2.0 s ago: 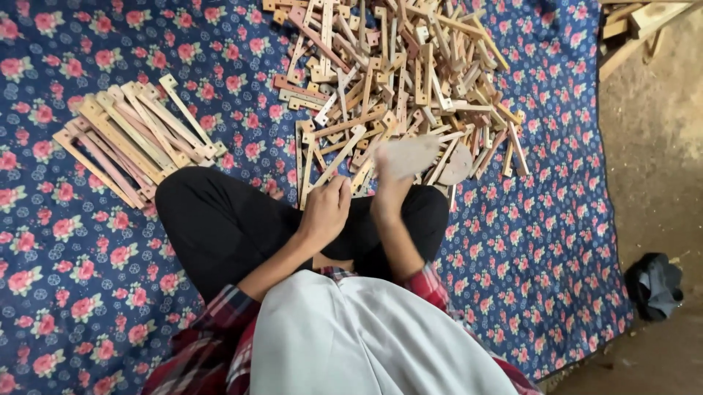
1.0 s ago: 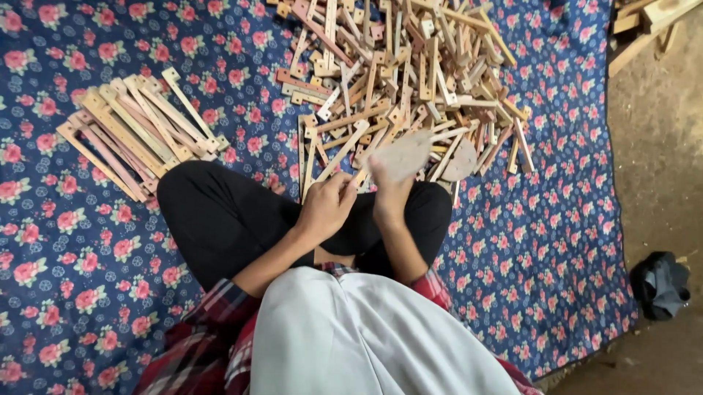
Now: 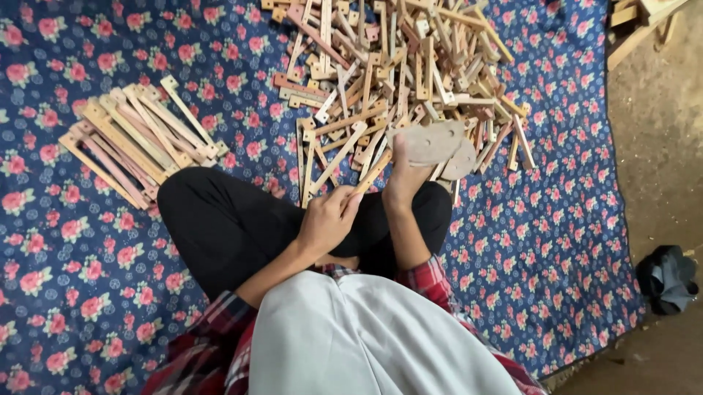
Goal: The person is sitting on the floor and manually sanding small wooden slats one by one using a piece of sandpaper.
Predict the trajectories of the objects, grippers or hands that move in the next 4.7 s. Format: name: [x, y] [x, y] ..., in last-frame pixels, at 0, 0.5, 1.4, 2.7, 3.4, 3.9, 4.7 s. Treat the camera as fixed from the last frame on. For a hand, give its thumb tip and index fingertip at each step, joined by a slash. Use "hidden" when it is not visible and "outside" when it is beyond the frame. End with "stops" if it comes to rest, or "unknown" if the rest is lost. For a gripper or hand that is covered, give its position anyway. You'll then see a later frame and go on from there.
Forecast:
half-round gray sandpaper: [429, 143] [431, 135] [421, 138] [442, 159] [432, 148] [411, 165] [418, 167]
light wooden slat with holes: [373, 173] [375, 166] [366, 166] [362, 157] [365, 176] [371, 165] [380, 160]
left hand: [362, 198]/[356, 193] [359, 197]/[355, 193] [347, 184]/[348, 193] [350, 187]/[343, 177] [360, 192]/[356, 181] [351, 181]/[358, 180] [361, 184]/[361, 183]
right hand: [392, 137]/[425, 135] [404, 121]/[419, 122] [390, 132]/[408, 132] [418, 146]/[420, 161] [395, 136]/[421, 131] [375, 156]/[405, 152] [383, 160]/[409, 156]

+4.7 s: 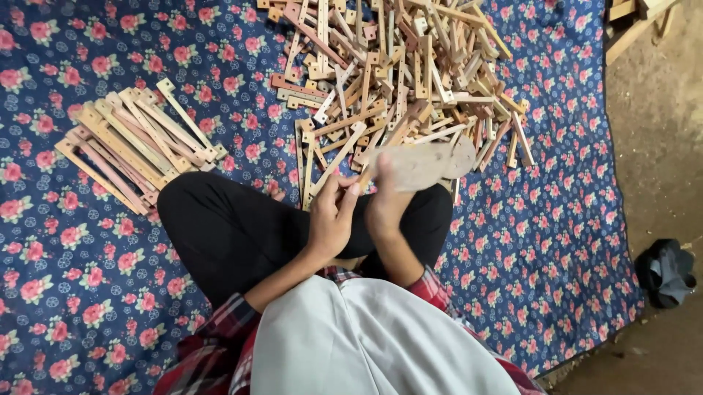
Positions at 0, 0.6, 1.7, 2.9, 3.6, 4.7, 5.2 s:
half-round gray sandpaper: [415, 166] [421, 144] [402, 156] [407, 153] [404, 152] [424, 129] [387, 180]
light wooden slat with holes: [376, 161] [370, 160] [367, 157] [366, 164] [362, 157] [353, 148] [332, 123]
left hand: [357, 186]/[357, 185] [349, 184]/[352, 182] [344, 182]/[348, 185] [347, 187]/[346, 185] [344, 188]/[343, 182] [335, 154]/[333, 142] [350, 142]/[361, 147]
right hand: [380, 160]/[405, 154] [385, 132]/[415, 129] [371, 152]/[396, 146] [378, 149]/[395, 148] [370, 148]/[396, 144] [396, 142]/[409, 134] [364, 181]/[376, 174]

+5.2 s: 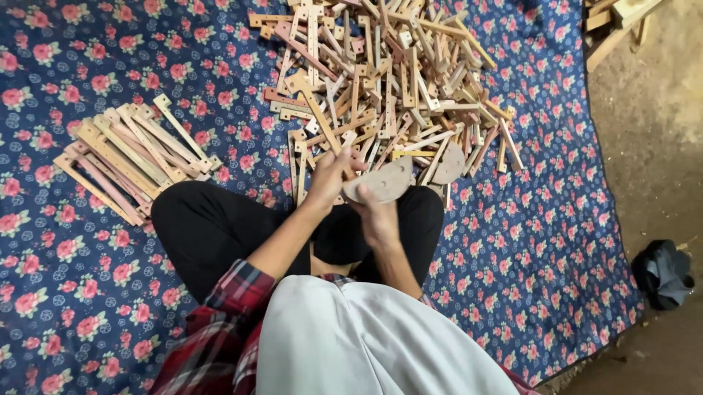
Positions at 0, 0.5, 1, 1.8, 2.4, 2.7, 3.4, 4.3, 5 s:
half-round gray sandpaper: [381, 182] [415, 125] [405, 147] [418, 122] [415, 151] [408, 152] [405, 145] [417, 137] [449, 131]
light wooden slat with holes: [326, 129] [369, 163] [374, 156] [368, 164] [377, 156] [376, 154] [369, 162] [371, 165] [375, 169]
left hand: [344, 147]/[355, 152] [361, 195]/[362, 172] [365, 195]/[361, 169] [356, 200]/[359, 168] [362, 203]/[363, 171] [366, 200]/[364, 168] [359, 203]/[361, 173] [360, 204]/[360, 176] [364, 207]/[361, 182]
right hand: [359, 183]/[371, 177] [378, 122]/[396, 121] [365, 156]/[393, 143] [383, 114]/[406, 108] [374, 150]/[403, 139] [366, 154]/[397, 141] [375, 144]/[406, 139] [382, 126]/[416, 127] [426, 121]/[432, 126]

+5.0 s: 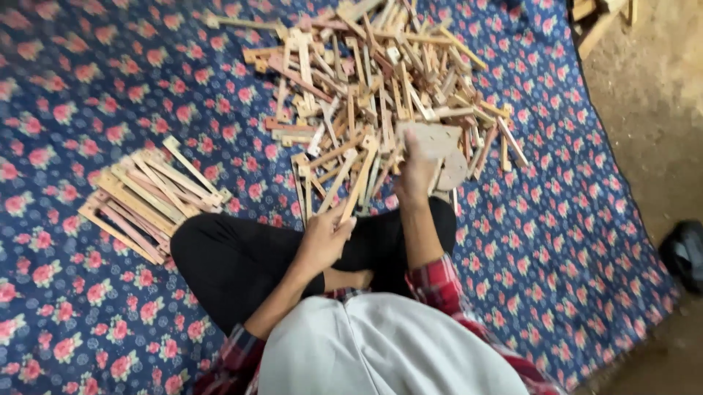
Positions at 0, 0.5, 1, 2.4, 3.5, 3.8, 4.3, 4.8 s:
half-round gray sandpaper: [431, 140] [430, 151] [435, 151] [453, 145] [388, 180] [395, 170] [428, 151] [421, 153]
light wooden slat with holes: [358, 187] [372, 190] [374, 190] [358, 185] [366, 186] [366, 191] stops
left hand: [351, 225]/[347, 201] [356, 228]/[356, 203] [360, 225]/[364, 204] [354, 214]/[362, 202] [357, 228]/[356, 228] [357, 230]/[364, 221] stops
right hand: [405, 134]/[414, 137] [399, 141]/[422, 138] [403, 144]/[417, 143] [443, 127]/[435, 139] [357, 193]/[372, 188] [361, 178]/[376, 185] [399, 141]/[406, 153] [395, 151]/[405, 159]

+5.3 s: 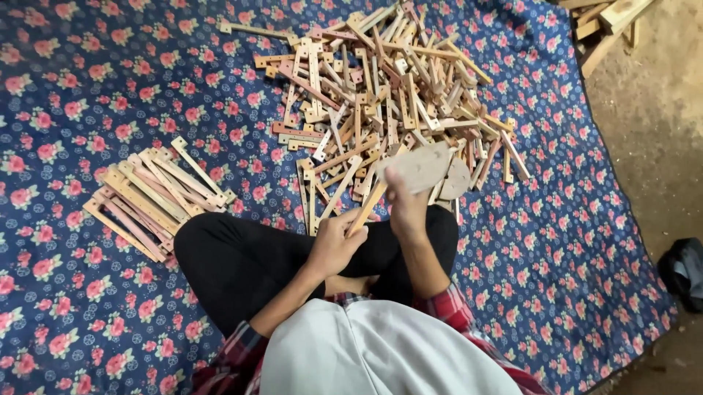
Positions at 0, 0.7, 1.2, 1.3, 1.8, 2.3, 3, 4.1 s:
half-round gray sandpaper: [417, 168] [394, 183] [393, 186] [393, 184] [428, 152] [417, 157] [404, 159] [421, 169]
light wooden slat with holes: [371, 201] [371, 187] [375, 181] [376, 181] [378, 188] [373, 192] [370, 185] [360, 180]
left hand: [361, 233]/[373, 219] [330, 198]/[370, 201] [335, 193]/[370, 192] [342, 196]/[373, 197] [357, 203]/[382, 210] [355, 197]/[372, 234] [352, 191]/[356, 240] [344, 190]/[358, 185]
right hand: [386, 167]/[399, 173] [364, 197]/[378, 196] [362, 202]/[379, 204] [363, 200]/[379, 201] [401, 148]/[412, 156] [395, 159]/[399, 169] [379, 175]/[391, 174] [391, 170]/[406, 173]

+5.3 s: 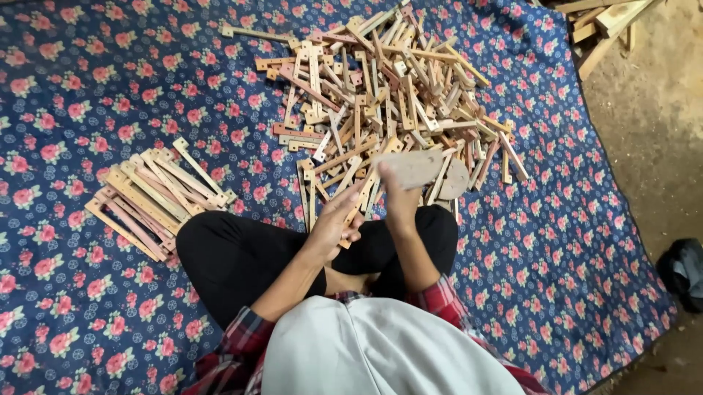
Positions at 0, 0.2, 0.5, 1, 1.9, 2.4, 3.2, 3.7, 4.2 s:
half-round gray sandpaper: [410, 168] [411, 162] [398, 172] [417, 164] [388, 176] [414, 164] [428, 154] [443, 162] [436, 159]
light wooden slat with holes: [364, 191] [365, 190] [364, 192] [366, 189] [361, 186] [366, 185] [370, 185] stops
left hand: [356, 194]/[361, 181] [354, 194]/[361, 181] [353, 193]/[359, 181] [353, 193]/[362, 185] [346, 194]/[353, 188] [350, 192]/[358, 190] [352, 197]/[361, 194] stops
right hand: [377, 162]/[392, 165] [380, 155]/[396, 156] [365, 169]/[380, 176] [387, 156]/[398, 166] [356, 181]/[371, 185] [377, 165]/[394, 163] [389, 146]/[412, 143] [403, 142]/[427, 141] [397, 145]/[408, 157]

